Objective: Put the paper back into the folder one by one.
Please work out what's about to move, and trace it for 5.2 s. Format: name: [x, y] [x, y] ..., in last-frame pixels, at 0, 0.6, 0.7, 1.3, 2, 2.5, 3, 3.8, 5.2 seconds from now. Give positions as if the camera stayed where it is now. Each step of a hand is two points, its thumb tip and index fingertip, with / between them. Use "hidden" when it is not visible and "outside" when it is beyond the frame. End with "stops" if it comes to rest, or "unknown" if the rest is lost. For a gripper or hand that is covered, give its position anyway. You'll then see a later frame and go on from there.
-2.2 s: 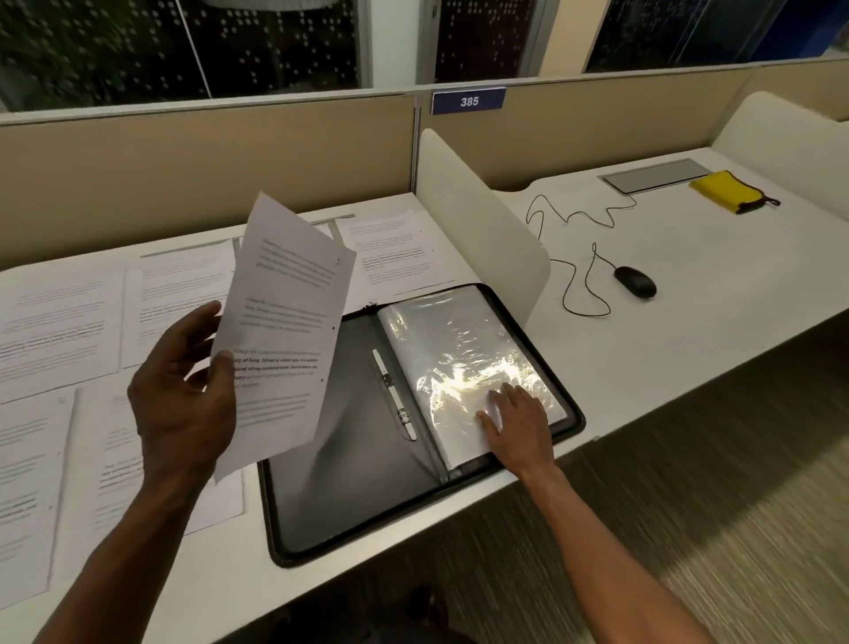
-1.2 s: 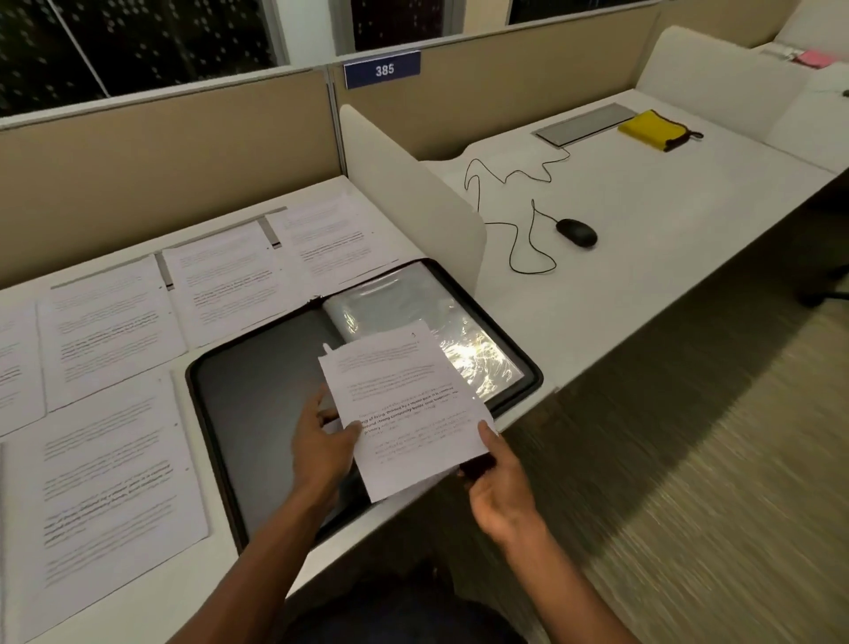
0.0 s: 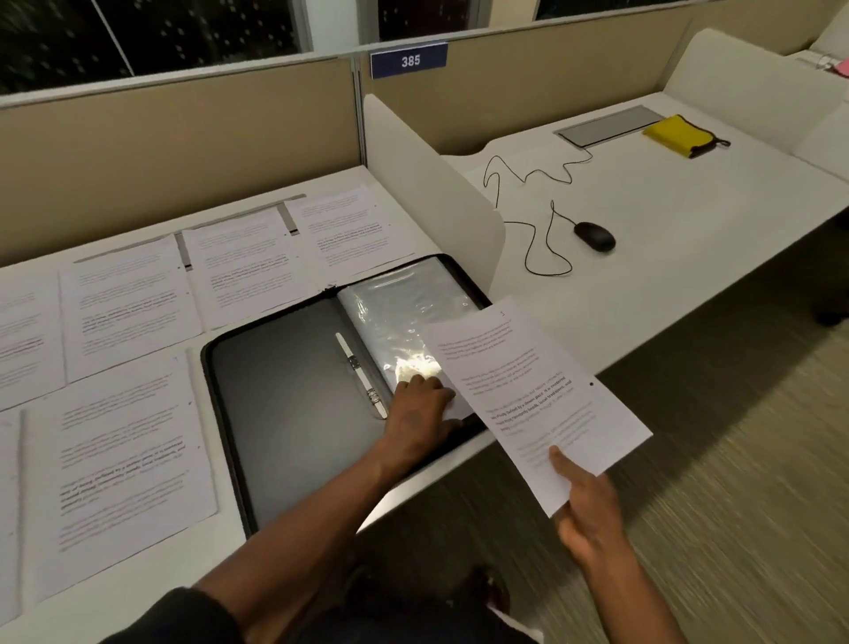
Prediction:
printed paper sheet: [531, 401] [565, 444] [566, 459] [570, 482] [581, 463] [572, 453] [594, 485] [590, 458] [565, 455]
clear plastic sleeve: [409, 325] [454, 332] [459, 336] [450, 337] [441, 340] stops
left hand: [466, 415]/[453, 397] [448, 406]/[448, 417] [454, 404]/[453, 410] [455, 402]/[456, 405] [451, 414]/[460, 407] [465, 414]/[468, 400] [464, 417]/[467, 405] [457, 394]/[462, 396] [515, 473]/[492, 447]
right hand: [548, 455]/[561, 433] [604, 489]/[597, 459] [613, 502]/[606, 472] [623, 517]/[624, 497] [625, 501]/[633, 479] [609, 495]/[619, 475] [645, 523]/[642, 500] [633, 497]/[635, 474] [604, 496]/[612, 483]

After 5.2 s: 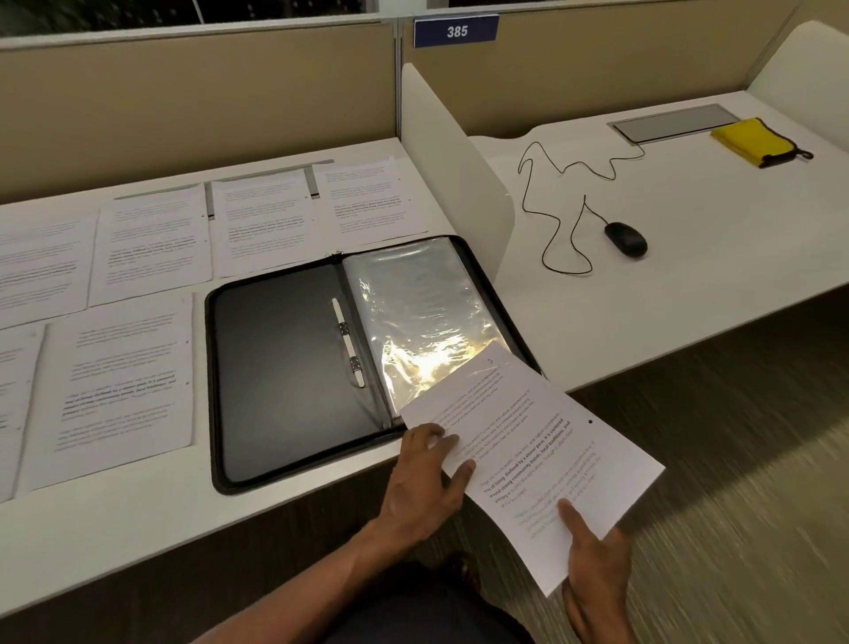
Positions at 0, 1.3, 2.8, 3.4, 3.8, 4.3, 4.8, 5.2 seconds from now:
printed paper sheet: [528, 455] [528, 449] [500, 449] [496, 457] [484, 450] [475, 444] [462, 429] [459, 429]
left hand: [471, 463]/[457, 434] [451, 441]/[430, 419] [469, 440]/[434, 390] [467, 442]/[433, 392] [438, 440]/[428, 407] [431, 428]/[424, 386] [422, 440]/[415, 392] [427, 442]/[419, 395]
right hand: [559, 504]/[572, 493] [560, 501]/[569, 485] [563, 452]/[567, 427] [451, 399]/[447, 360] [434, 391]/[451, 344] [424, 403]/[415, 374] [400, 407]/[383, 362] [419, 395]/[423, 360]

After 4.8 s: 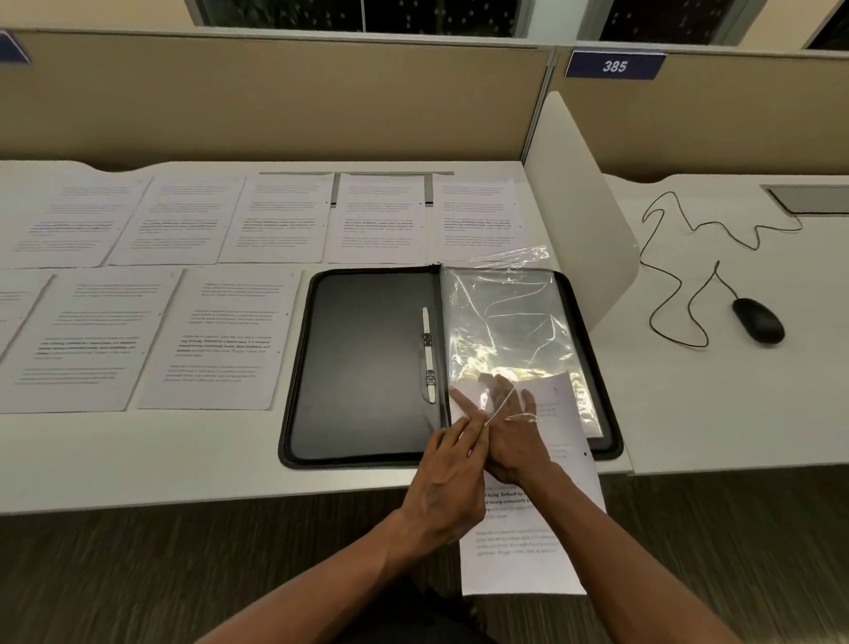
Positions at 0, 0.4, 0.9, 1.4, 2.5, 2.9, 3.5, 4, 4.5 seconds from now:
printed paper sheet: [525, 479] [519, 480] [520, 459] [517, 433] [498, 367] [502, 354] [493, 338] [501, 342] [423, 314]
clear plastic sleeve: [511, 340] [512, 345] [518, 353] [519, 354] [515, 362] [513, 351] [496, 342] [503, 352] [423, 321]
left hand: [481, 478]/[485, 426] [486, 482]/[489, 430] [493, 479]/[491, 429] [507, 483]/[495, 428] [542, 464]/[519, 411] [530, 418]/[522, 423] [530, 421]/[537, 408] [519, 414]/[528, 395] [383, 322]/[403, 324]
right hand: [465, 435]/[460, 385] [489, 429]/[500, 394] [515, 451]/[525, 412] [522, 450]/[530, 424] [559, 455]/[557, 452] [572, 422]/[546, 416] [564, 369]/[514, 375] [570, 398]/[583, 403] [409, 367]/[405, 352]

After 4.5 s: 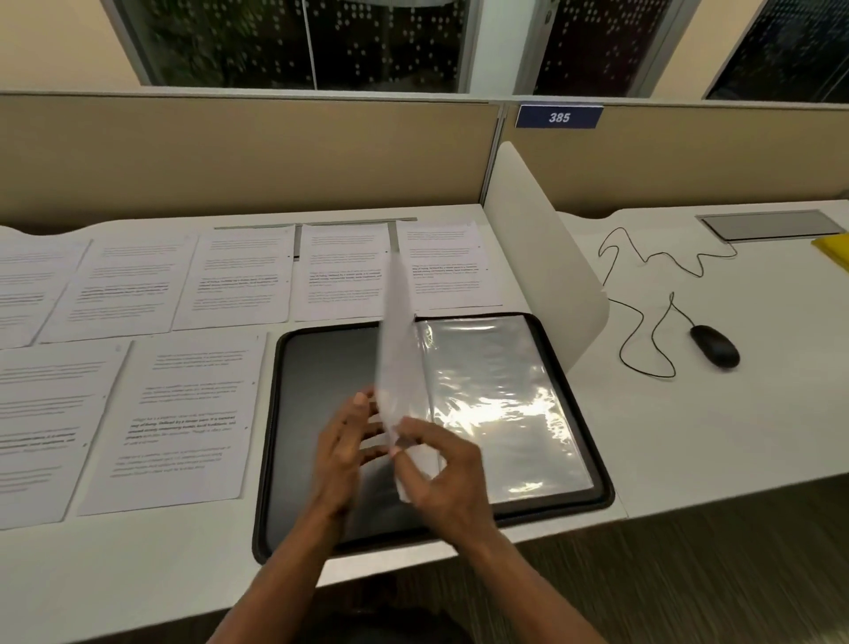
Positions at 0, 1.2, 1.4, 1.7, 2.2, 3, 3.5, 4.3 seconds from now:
printed paper sheet: [399, 365] [369, 403] [361, 388] stops
printed paper sheet: [30, 289] [30, 289] [30, 289] [30, 289] [30, 289] [42, 280] [6, 241] [214, 300]
clear plastic sleeve: [401, 376] [367, 418] [359, 395] stops
left hand: [367, 401]/[387, 397] [274, 481]/[280, 479] [240, 454]/[230, 430] [131, 406]/[116, 380] outside outside outside [122, 310]/[156, 324]
right hand: [398, 448]/[392, 432] [345, 483]/[363, 431] [289, 451]/[310, 388] [185, 390]/[213, 327] [16, 336]/[46, 285] outside outside [194, 300]/[205, 289]

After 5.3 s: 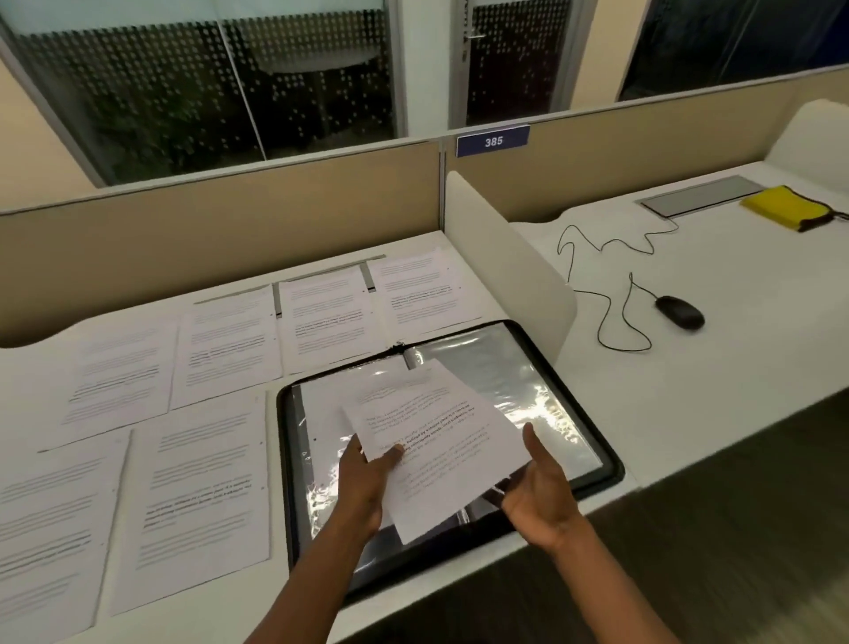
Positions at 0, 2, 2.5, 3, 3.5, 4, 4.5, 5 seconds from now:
printed paper sheet: [432, 442] [648, 609] [657, 632] [640, 591] [634, 587] [637, 586] [613, 585] [610, 584]
clear plastic sleeve: [511, 394] [491, 398] [491, 400] [488, 398] [487, 399] [489, 400] stops
left hand: [406, 454]/[391, 430] [524, 485]/[519, 466] [525, 485]/[531, 489] [535, 487]/[546, 478] [562, 504]/[541, 478] [565, 507]/[527, 461] [561, 509]/[529, 463] [548, 512]/[518, 470]
right hand: [513, 434]/[490, 434] outside/[712, 631] outside/[725, 625] [722, 637]/[717, 604] [700, 634]/[704, 610] [706, 632]/[699, 623] [690, 615]/[679, 609] [558, 513]/[539, 471]

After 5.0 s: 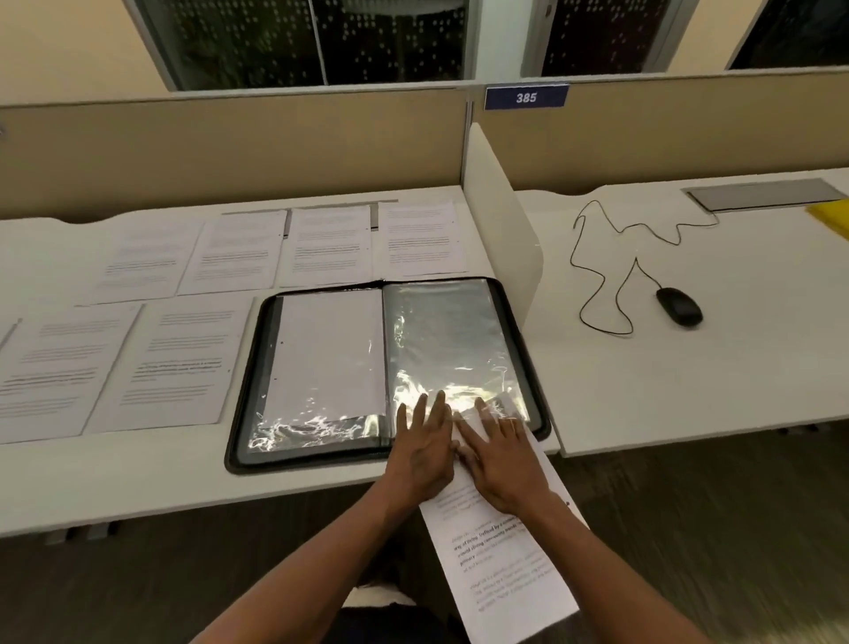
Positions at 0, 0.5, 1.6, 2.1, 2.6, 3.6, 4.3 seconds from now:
printed paper sheet: [496, 520] [495, 508] [455, 479] [453, 462] [455, 438] [454, 411] [453, 372]
left hand: [454, 444]/[440, 404] [449, 465]/[420, 424] [416, 458]/[404, 417] [422, 466]/[403, 421] [429, 478]/[408, 432] [432, 477]/[414, 440] [450, 453]/[439, 408]
right hand: [460, 446]/[462, 411] [464, 437]/[474, 397] [407, 421]/[395, 391] [410, 415]/[403, 385] [428, 425]/[432, 401] [466, 436]/[475, 420] [474, 433]/[487, 426]

